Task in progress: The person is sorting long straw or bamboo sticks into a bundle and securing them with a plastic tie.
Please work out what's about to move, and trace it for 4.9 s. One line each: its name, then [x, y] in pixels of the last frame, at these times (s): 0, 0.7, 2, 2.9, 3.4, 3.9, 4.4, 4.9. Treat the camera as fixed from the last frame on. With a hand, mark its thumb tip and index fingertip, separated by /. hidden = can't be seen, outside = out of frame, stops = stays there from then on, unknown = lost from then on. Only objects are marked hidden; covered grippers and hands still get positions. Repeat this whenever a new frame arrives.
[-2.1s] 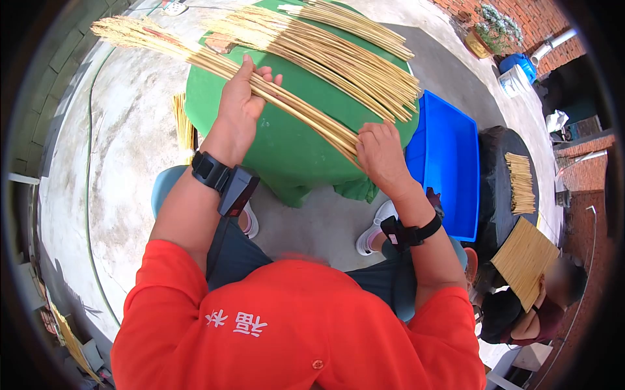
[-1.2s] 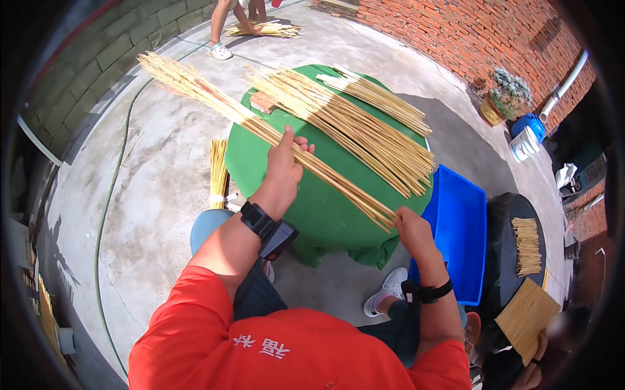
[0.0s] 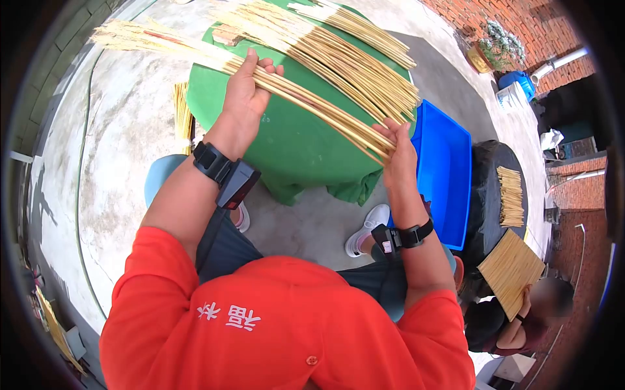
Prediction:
small bunch of straw stalks: [252, 74] [230, 72] [244, 78] [173, 48] [245, 69] [285, 74] [247, 57] [304, 20]
left hand: [247, 48]/[256, 55] [242, 51]/[251, 59] [252, 58]/[260, 66] [255, 58]/[264, 68] [243, 55]/[254, 63] [241, 48]/[251, 56] [266, 41]/[271, 49] [335, 73]/[332, 77]
right hand: [409, 123]/[386, 119] [357, 147]/[361, 141] [351, 163]/[350, 155] [355, 160]/[356, 151] [390, 154]/[394, 148] [420, 135]/[403, 129] [407, 129]/[401, 124] [348, 137]/[378, 96]

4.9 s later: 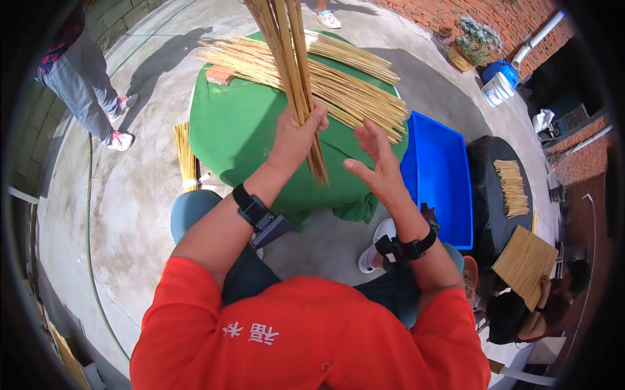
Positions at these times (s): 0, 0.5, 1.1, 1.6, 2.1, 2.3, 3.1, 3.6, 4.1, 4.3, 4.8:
small bunch of straw stalks: [293, 68] [380, 64] [323, 124] [258, 93] [246, 93] [244, 89] [307, 62] [314, 65] hidden hidden hidden
left hand: [325, 106]/[322, 110] [361, 151]/[361, 132] [321, 123]/[321, 99] [358, 171]/[362, 135] [315, 119]/[311, 121] [312, 115]/[310, 117] [316, 136]/[319, 138] [322, 135]/[327, 137] [320, 115]/[325, 113] [311, 112]/[315, 108] [272, 95]/[276, 88]
right hand: [344, 162]/[365, 120] [348, 116]/[359, 104] [365, 96]/[367, 94] [320, 114]/[329, 104] [310, 179]/[321, 136] [322, 165]/[329, 153] [368, 100]/[374, 94] [368, 124]/[371, 113] [373, 179]/[367, 169] [404, 201]/[395, 199] [412, 195]/[406, 195]

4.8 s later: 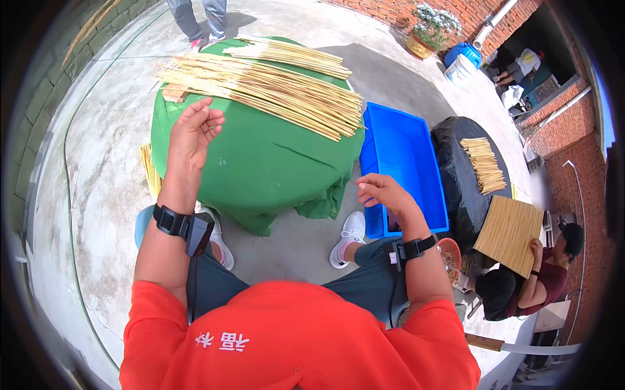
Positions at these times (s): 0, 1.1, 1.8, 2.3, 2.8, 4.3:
large bundle of straw stalks: [151, 175] [179, 239] [154, 238] [125, 213] [263, 127] [206, 114]
white tie strip: [159, 201] [159, 201] [140, 205] [121, 181] [344, 118] [270, 123]
left hand: [205, 106]/[210, 99] [194, 277]/[167, 273] [169, 299]/[164, 291] [141, 310]/[133, 300] [133, 179]/[146, 153] [197, 124]/[204, 110]
right hand: [361, 182]/[357, 183] [343, 181]/[343, 182] [333, 178]/[333, 180] [328, 178]/[326, 171] [395, 128]/[368, 114] [259, 132]/[270, 123]

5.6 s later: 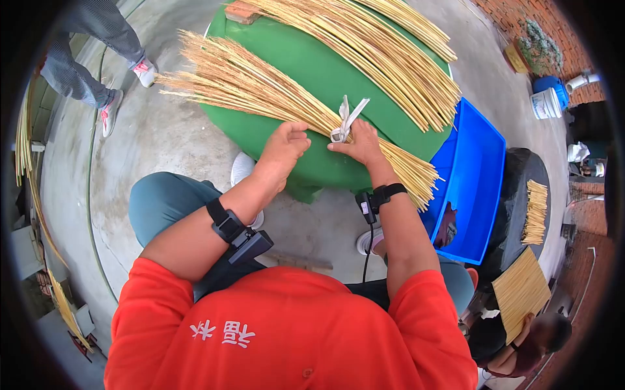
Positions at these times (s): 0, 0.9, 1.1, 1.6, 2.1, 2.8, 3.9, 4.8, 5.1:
large bundle of straw stalks: [305, 109] [308, 115] [307, 115] [307, 115] [304, 112] [295, 118] [319, 120] [327, 118] [327, 102]
white tie strip: [344, 127] [367, 122] [363, 128] [340, 161] [344, 147] [349, 127] [486, 276] [490, 233] [481, 229]
left hand: [309, 137]/[305, 124] [330, 141]/[340, 112] [329, 132]/[338, 109] [330, 127]/[339, 112] [329, 134]/[338, 110] [327, 136]/[340, 117] [331, 126]/[340, 118] [330, 122]/[344, 114] [333, 107]/[345, 102]
right hand: [330, 144]/[346, 119] [409, 91]/[396, 89] [403, 86]/[388, 89] [316, 185]/[323, 190] [347, 133]/[350, 141] [391, 83]/[391, 101] unknown

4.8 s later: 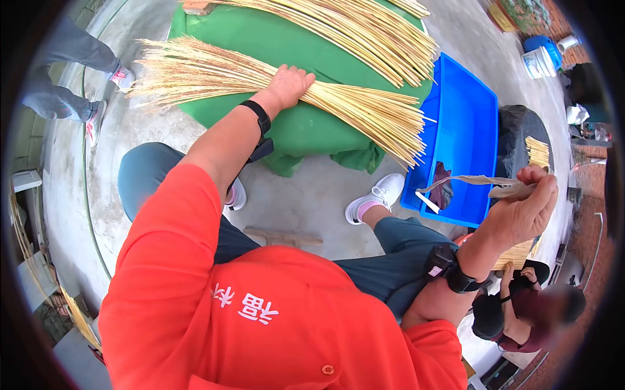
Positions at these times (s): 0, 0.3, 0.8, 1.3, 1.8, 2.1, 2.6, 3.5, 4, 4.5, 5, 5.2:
large bundle of straw stalks: [288, 86] [290, 73] [284, 59] [280, 71] [278, 79] [277, 78] [275, 82] [281, 75] [277, 87] [276, 62] [272, 75] [276, 77]
white tie strip: [474, 179] [463, 177] [455, 165] [461, 178] [460, 184] [459, 181] [459, 174] [452, 163] [451, 164] [450, 158] [454, 169] [452, 171]
left hand: [292, 89]/[305, 79] [293, 74]/[304, 68] [285, 52]/[294, 44] [282, 74]/[290, 52] [279, 88]/[285, 71] [278, 88]/[286, 65] [278, 99]/[283, 82] [283, 93]/[311, 44] [282, 90]/[310, 70] [272, 62]/[297, 40] [276, 98]/[291, 60] [291, 112]/[290, 71]
right hand: [552, 177]/[532, 173] [546, 171]/[527, 171] [534, 158]/[516, 158] [529, 154]/[512, 156] [522, 157]/[506, 161] [519, 157]/[503, 162] [512, 156]/[499, 162] [491, 145]/[483, 159] [491, 149]/[484, 162] [484, 145]/[481, 156] [491, 150]/[486, 165] [491, 152]/[487, 166]

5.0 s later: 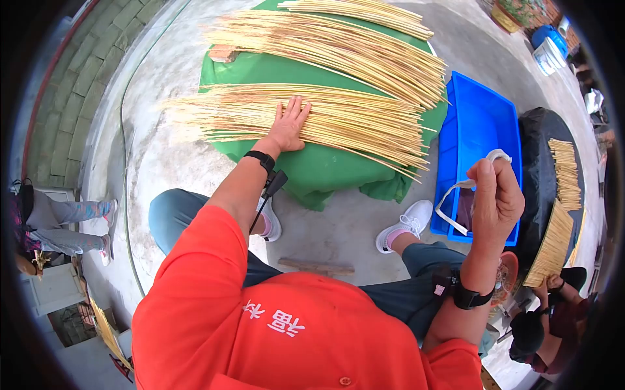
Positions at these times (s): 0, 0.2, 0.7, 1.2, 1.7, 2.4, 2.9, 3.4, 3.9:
white tie strip: [459, 185] [457, 188] [456, 180] [445, 191] [349, 247] [319, 209] stops
left hand: [300, 138]/[309, 101] [314, 149]/[309, 112] [323, 127]/[309, 98] [299, 146]/[294, 112] [254, 100]/[235, 68] [281, 160]/[281, 154] [291, 145]/[294, 153] [287, 134]/[296, 144] [286, 134]/[296, 145]
right hand: [481, 159]/[480, 175] [483, 161]/[481, 176] [478, 153]/[477, 168] [482, 157]/[467, 175] [303, 246]/[320, 247] [317, 149]/[316, 132] [315, 143]/[312, 138] [304, 136]/[302, 128] [302, 146]/[297, 140]

